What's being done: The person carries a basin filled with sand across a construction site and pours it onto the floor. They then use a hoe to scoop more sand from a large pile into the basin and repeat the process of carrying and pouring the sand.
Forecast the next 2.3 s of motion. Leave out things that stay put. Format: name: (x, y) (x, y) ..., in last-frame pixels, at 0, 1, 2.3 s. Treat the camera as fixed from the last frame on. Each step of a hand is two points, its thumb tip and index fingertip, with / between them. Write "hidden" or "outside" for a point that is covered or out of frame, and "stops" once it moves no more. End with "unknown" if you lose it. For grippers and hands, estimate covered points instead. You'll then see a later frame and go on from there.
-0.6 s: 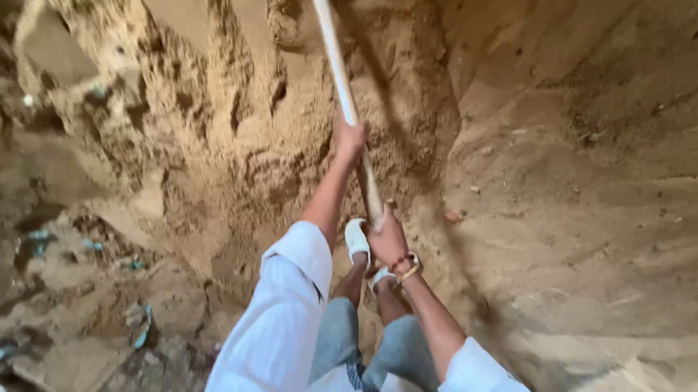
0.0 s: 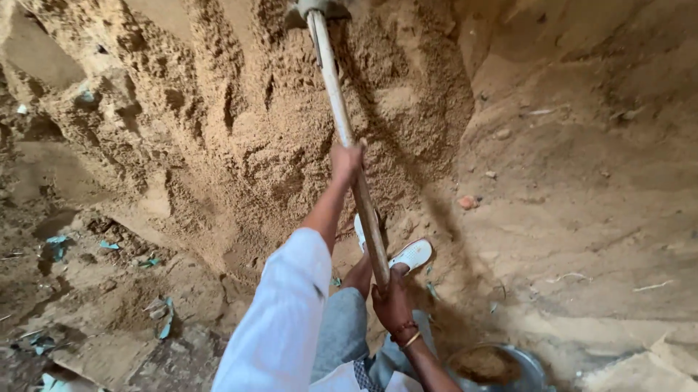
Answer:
long wooden-handled hoe: (345, 133) (356, 72) (365, 161)
left hand: (362, 142)/(354, 150) (385, 83)/(379, 92) (386, 184)/(383, 186)
right hand: (374, 287)/(395, 270) (385, 250)/(396, 239) (385, 313)/(392, 303)

